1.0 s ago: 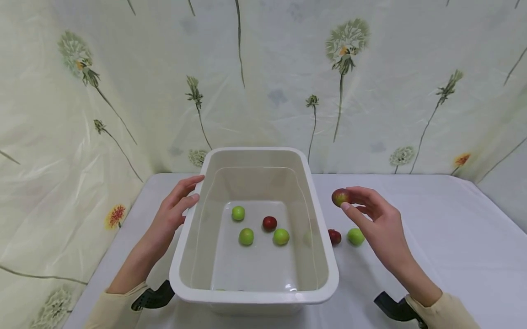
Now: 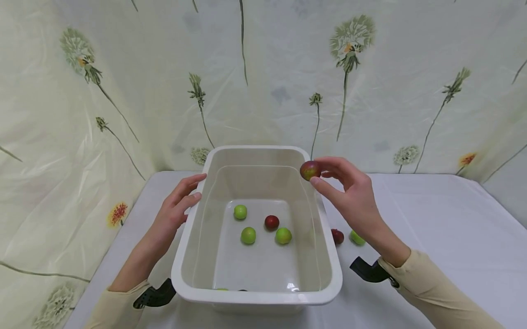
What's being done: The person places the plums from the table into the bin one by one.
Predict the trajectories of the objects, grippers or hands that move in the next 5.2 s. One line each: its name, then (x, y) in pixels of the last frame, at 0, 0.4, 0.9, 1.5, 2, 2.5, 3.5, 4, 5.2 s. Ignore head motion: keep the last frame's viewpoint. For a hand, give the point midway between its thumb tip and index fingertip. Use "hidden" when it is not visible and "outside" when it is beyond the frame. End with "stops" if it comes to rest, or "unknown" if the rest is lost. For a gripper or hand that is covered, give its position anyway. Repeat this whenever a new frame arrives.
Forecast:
red-green plum: (310, 171) (287, 183) (282, 196) (224, 276) stops
right hand: (322, 172) (300, 182) (292, 196) (295, 193) (307, 184) (331, 183) (364, 215) (368, 223) (364, 228)

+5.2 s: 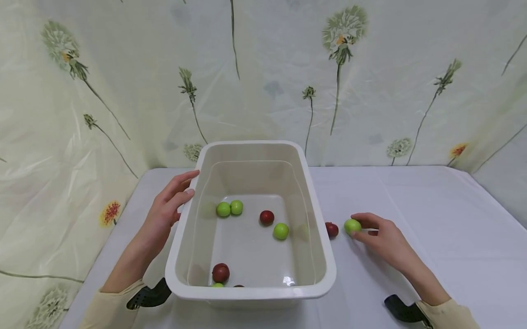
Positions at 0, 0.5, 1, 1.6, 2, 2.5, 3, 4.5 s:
green plum: (352, 227) (346, 220) (342, 216) (340, 201) (335, 187) (321, 173) (297, 169) (255, 260)
right hand: (358, 222) (351, 215) (349, 212) (348, 199) (344, 185) (332, 173) (310, 170) (283, 191)

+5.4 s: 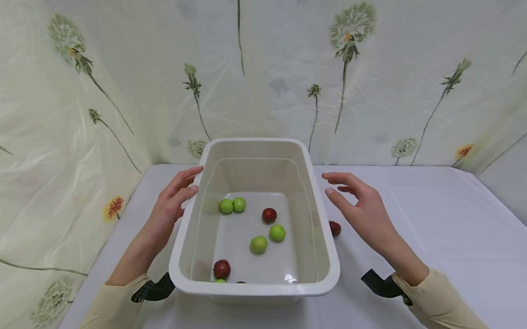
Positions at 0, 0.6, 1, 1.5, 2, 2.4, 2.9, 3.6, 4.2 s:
dark red plum: (334, 228) (334, 228) (334, 228) (334, 228) (334, 227) (337, 219) (340, 211) (340, 203) (337, 185)
right hand: (333, 182) (343, 205) (343, 214) (339, 222) (340, 224) (343, 215) (345, 210) (347, 201) (346, 183)

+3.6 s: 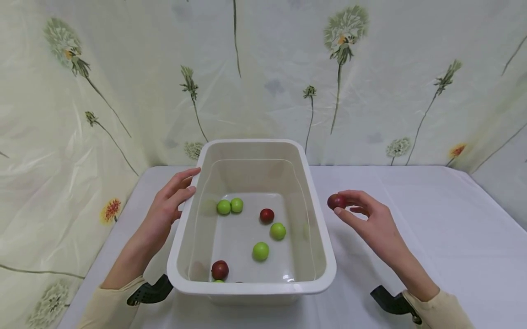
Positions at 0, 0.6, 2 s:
dark red plum: (336, 202) (333, 184) (272, 188)
right hand: (343, 200) (341, 183) (282, 189)

